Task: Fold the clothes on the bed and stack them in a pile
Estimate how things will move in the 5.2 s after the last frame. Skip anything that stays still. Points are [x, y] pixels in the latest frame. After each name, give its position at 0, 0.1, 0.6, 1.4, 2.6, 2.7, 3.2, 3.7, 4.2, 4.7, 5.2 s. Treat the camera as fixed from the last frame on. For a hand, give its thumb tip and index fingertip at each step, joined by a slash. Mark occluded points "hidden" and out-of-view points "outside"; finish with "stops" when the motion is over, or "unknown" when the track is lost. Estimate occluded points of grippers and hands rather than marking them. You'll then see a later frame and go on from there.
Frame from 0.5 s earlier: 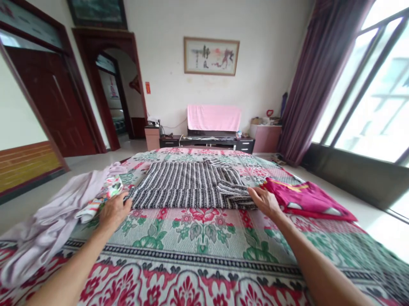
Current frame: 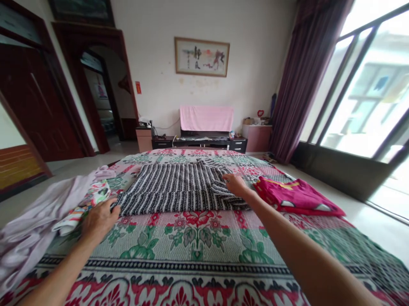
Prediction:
black and white striped sweater: [182, 185] [182, 187] [181, 187] [181, 187] [180, 186] [179, 185] [182, 193] stops
left hand: [118, 204]/[116, 200] [118, 204]/[116, 200] [118, 204]/[116, 200] [118, 205]/[119, 200] [128, 212]/[137, 209] [127, 210]/[137, 208] [119, 218]/[127, 222] [156, 210]/[160, 207] stops
right hand: [230, 184]/[223, 179] [223, 184]/[218, 177] [214, 180]/[209, 175] [228, 184]/[223, 184] [246, 205]/[237, 203] [246, 204]/[237, 203] [257, 213]/[251, 218] [248, 191]/[246, 193] [241, 190]/[239, 190] [241, 188]/[239, 190] [246, 185]/[244, 182]

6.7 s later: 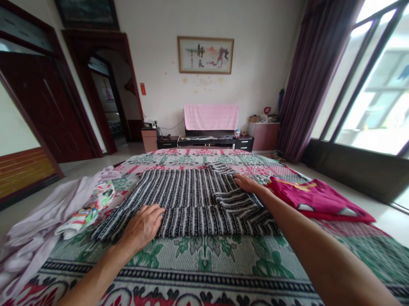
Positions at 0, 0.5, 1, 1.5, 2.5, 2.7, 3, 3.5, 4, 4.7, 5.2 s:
left hand: [161, 215]/[166, 210] [162, 215]/[166, 210] [161, 215]/[165, 209] [179, 210]/[182, 207] [195, 209]/[197, 210] [197, 212]/[199, 206] [162, 205]/[165, 199] [111, 206]/[111, 217] [129, 202]/[128, 202] [128, 195]/[133, 189] [130, 201]/[132, 198]
right hand: [237, 181]/[233, 180] [253, 177]/[249, 176] [253, 203]/[260, 210] [261, 213]/[258, 207] [274, 225]/[262, 214] [268, 217]/[265, 213] [243, 202]/[238, 201] [228, 209]/[224, 209] stops

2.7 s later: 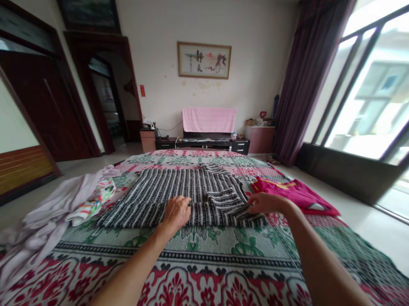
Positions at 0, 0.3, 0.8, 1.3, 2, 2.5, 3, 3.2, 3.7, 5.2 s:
left hand: [188, 205]/[191, 201] [158, 199]/[161, 195] [112, 200]/[112, 210] [128, 197]/[127, 197] [127, 191]/[132, 186] [129, 196]/[131, 194] [143, 191]/[143, 186] [130, 180]/[132, 183] [113, 208]/[112, 212] [102, 213]/[104, 214]
right hand: [249, 210]/[247, 207] [228, 197]/[225, 197] [216, 203]/[212, 203] [216, 203]/[212, 204] [216, 203]/[212, 203] [216, 203]/[212, 203] [216, 203]/[212, 203] [216, 203]/[212, 203] [216, 204]/[212, 203] [218, 198]/[215, 197]

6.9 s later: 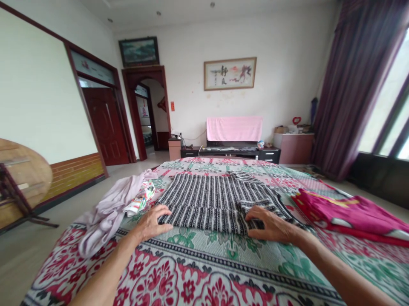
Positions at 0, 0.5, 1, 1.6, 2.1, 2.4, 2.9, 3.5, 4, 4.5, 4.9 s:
left hand: [169, 225]/[171, 215] [159, 221]/[170, 214] [160, 219]/[170, 214] [165, 207]/[170, 201] [166, 205]/[170, 202] stops
right hand: [251, 232]/[248, 223] [269, 239]/[246, 223] [265, 233]/[247, 221] [276, 211]/[271, 202] [264, 206]/[254, 196] [245, 210]/[236, 201] [250, 204]/[245, 202] [249, 199]/[243, 195] [249, 195]/[243, 192] [271, 203]/[269, 202] [274, 203]/[269, 203]

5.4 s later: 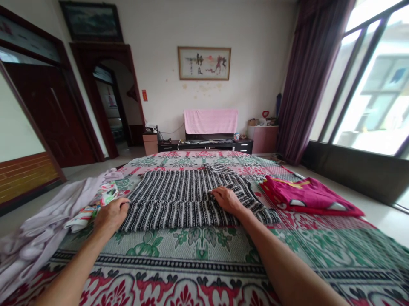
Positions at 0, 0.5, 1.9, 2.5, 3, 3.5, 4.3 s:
black and white striped sweater: [189, 195] [188, 193] [186, 194] [184, 195] [183, 205] [183, 213] [184, 222]
left hand: [126, 203]/[129, 202] [125, 204]/[130, 199] [112, 222]/[125, 214] [99, 222]/[113, 216] [86, 246]/[79, 248] [82, 251]/[78, 255] [119, 214]/[117, 220]
right hand: [215, 192]/[210, 193] [211, 199]/[209, 201] [247, 218]/[231, 210] [252, 213]/[237, 213] unknown

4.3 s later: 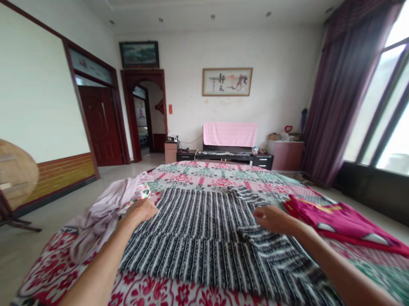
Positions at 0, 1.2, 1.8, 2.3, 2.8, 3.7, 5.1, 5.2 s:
black and white striped sweater: [208, 228] [208, 236] [208, 235] [210, 233] [206, 232] [205, 235] stops
left hand: [157, 211]/[154, 216] [176, 194]/[177, 189] [174, 193]/[173, 190] [173, 188]/[174, 187] [169, 192]/[171, 194] [157, 196]/[160, 197] [156, 198]/[152, 202] [163, 194]/[162, 193]

